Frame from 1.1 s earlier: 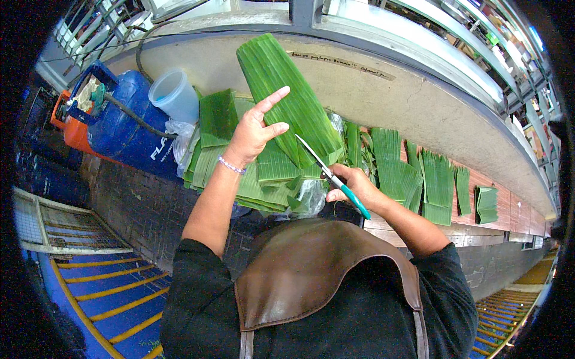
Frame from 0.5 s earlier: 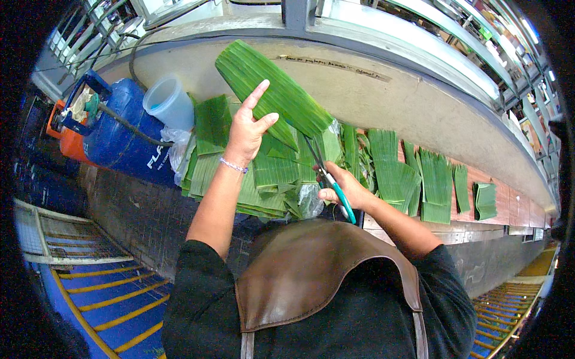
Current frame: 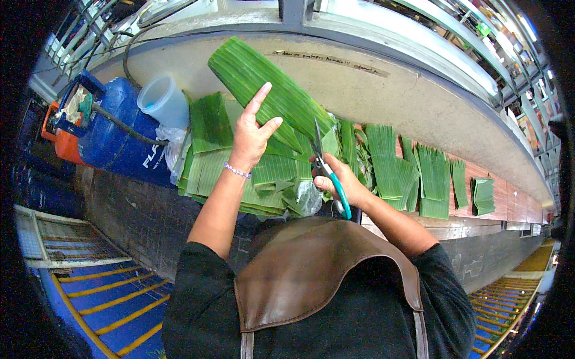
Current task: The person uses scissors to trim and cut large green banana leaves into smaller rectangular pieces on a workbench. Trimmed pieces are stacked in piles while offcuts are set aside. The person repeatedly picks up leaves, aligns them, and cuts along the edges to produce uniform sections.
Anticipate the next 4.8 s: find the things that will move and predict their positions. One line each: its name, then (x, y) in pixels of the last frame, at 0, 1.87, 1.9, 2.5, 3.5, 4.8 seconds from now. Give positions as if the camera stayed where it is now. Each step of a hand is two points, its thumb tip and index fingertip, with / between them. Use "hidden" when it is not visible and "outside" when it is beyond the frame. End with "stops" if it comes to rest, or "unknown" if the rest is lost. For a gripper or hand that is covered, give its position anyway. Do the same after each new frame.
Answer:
teal-handled scissors: (327, 171) (341, 186) (340, 186) (335, 188) (330, 171) (331, 169)
bunch of cut banana leaf pieces: (268, 95) (279, 112) (280, 112) (282, 116) (269, 98) (288, 113)
left hand: (282, 122)/(269, 86) (281, 142)/(280, 104) (281, 143)/(280, 104) (279, 144)/(279, 106) (277, 131)/(270, 95) (288, 138)/(281, 102)
right hand: (312, 182)/(313, 160) (332, 211)/(328, 181) (331, 211)/(328, 182) (326, 212)/(329, 191) (314, 181)/(316, 162) (315, 176)/(324, 171)

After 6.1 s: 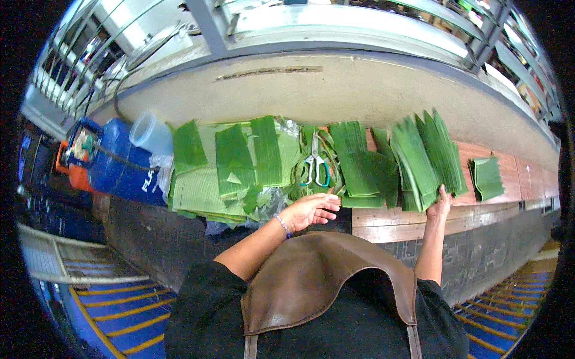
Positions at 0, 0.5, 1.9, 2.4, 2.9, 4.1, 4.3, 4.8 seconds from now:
teal-handled scissors: (315, 162) (315, 162) (338, 172) (329, 190) (282, 213) (278, 205) (280, 203) (303, 200)
large banana leaf: (235, 166) (235, 166) (178, 111) (180, 155) (202, 173) (202, 172) (200, 171) (124, 130)
long dark banana leaf strip: hidden hidden hidden (271, 107) (288, 154) (285, 156) (285, 156) (294, 163)
left hand: (327, 196)/(336, 200) (226, 199)/(229, 186) (151, 101)/(154, 102) (218, 159)/(225, 154) (238, 183)/(244, 176) (239, 183)/(245, 177) (235, 179)/(240, 173) (87, 129)/(86, 122)
right hand: (441, 185)/(439, 180) (365, 181)/(368, 173) (336, 172)/(340, 171) (338, 193)/(324, 186) (285, 219)/(285, 220) (272, 204)/(278, 211) (276, 201)/(283, 210) (295, 194)/(303, 202)

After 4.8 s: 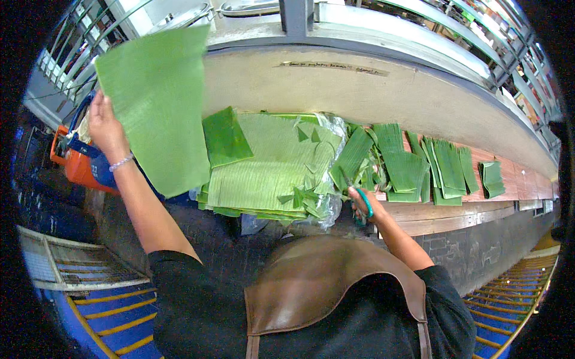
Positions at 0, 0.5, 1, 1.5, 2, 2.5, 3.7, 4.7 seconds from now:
teal-handled scissors: (356, 195) (367, 190) (344, 209) (341, 208) (292, 203) (263, 225) (251, 218) (246, 202)
large banana leaf: (160, 106) (264, 154) (265, 159) stops
left hand: (110, 97)/(107, 89) (311, 162)/(318, 156) (298, 182)/(300, 173) (240, 190)/(229, 178) (221, 191)/(202, 186) (229, 190)/(211, 186) (234, 188)/(232, 190) (234, 189)/(230, 190)
right hand: (349, 189)/(351, 197) (366, 183)/(361, 190) (341, 215)/(338, 214) (336, 212)/(334, 214) (288, 198)/(283, 209) (256, 219)/(260, 232) (242, 210)/(244, 222) (234, 192)/(240, 205)

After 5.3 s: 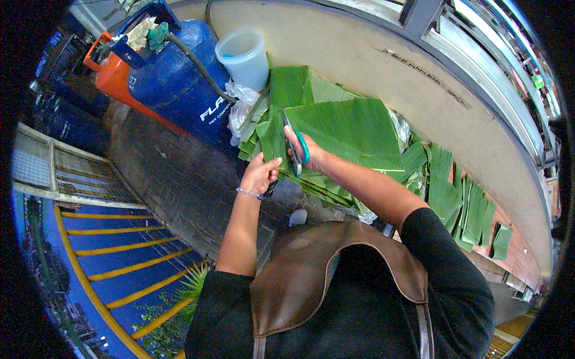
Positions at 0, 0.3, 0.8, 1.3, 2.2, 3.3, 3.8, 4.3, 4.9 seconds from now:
teal-handled scissors: (293, 142) (310, 130) (368, 186) (392, 174) (347, 182) stops
large banana leaf: (341, 135) (349, 136) (349, 136) (349, 140) (294, 125) stops
short tapered banana leaf strip: (271, 142) (262, 133) (412, 159) stops
left hand: (281, 159)/(277, 155) (265, 162)/(263, 151) (371, 140)/(373, 119) (303, 141)/(293, 136) (316, 156)/(314, 158) (321, 158)/(319, 161) stops
right hand: (286, 125)/(283, 143) (308, 118)/(302, 131) (367, 179)/(357, 185) (396, 170)/(384, 174) (345, 177)/(340, 187) (342, 176)/(337, 186) stops

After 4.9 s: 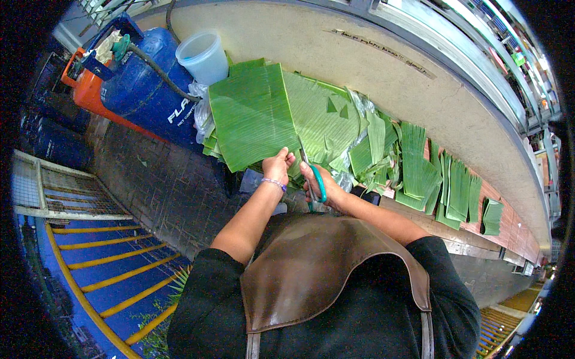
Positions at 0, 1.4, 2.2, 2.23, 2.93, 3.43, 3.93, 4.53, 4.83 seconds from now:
teal-handled scissors: (309, 171) (313, 162) (317, 163) (317, 160) (314, 157) (311, 150) (313, 152) (317, 142) (320, 143)
large banana leaf: (253, 118) (267, 127) (271, 136) (271, 133) (264, 136) (265, 138) (265, 138) (270, 141) (275, 139)
left hand: (285, 147)/(285, 149) (295, 166)/(294, 167) (297, 174)/(296, 175) (297, 174)/(295, 174) (286, 171)/(285, 172) (286, 173)/(285, 173) (287, 173)/(286, 174) (287, 179)/(286, 175) (305, 190)/(313, 189)
right hand: (301, 163)/(302, 174) (308, 145)/(301, 161) (309, 145)/(303, 156) (310, 144)/(304, 156) (309, 140)/(304, 156) (304, 134)/(295, 149) (306, 137)/(301, 154) (311, 127)/(300, 139) (311, 131)/(310, 139)

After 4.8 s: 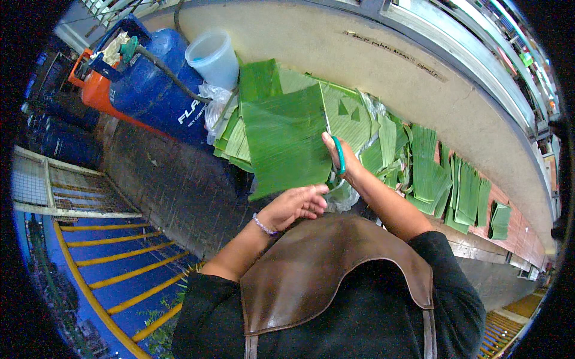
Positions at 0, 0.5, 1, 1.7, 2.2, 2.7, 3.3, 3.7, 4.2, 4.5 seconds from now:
teal-handled scissors: (332, 145) (346, 137) (360, 140) (370, 130) (372, 121) (377, 125) (383, 132) (391, 159) (394, 162) (389, 169)
large banana leaf: (286, 141) (303, 135) (311, 120) (319, 125) (319, 129) (322, 127) (331, 118) (360, 82) (315, 138) (315, 138)
left hand: (316, 193)/(324, 193) (292, 73)/(290, 56) (322, 68)/(317, 68) (342, 77)/(342, 76) (344, 87)/(338, 79) (353, 91)/(345, 91) (353, 69)/(352, 60) (281, 48)/(308, 45) (256, 171)/(268, 161) (263, 160)/(261, 144)
right hand: (322, 134)/(321, 141) (342, 155)/(341, 132) (350, 153)/(351, 133) (357, 137)/(363, 116) (360, 133)/(364, 112) (362, 140)/(372, 116) (371, 136)/(384, 128) (390, 160)/(402, 150) (388, 173)/(393, 142) (386, 155)/(390, 139)

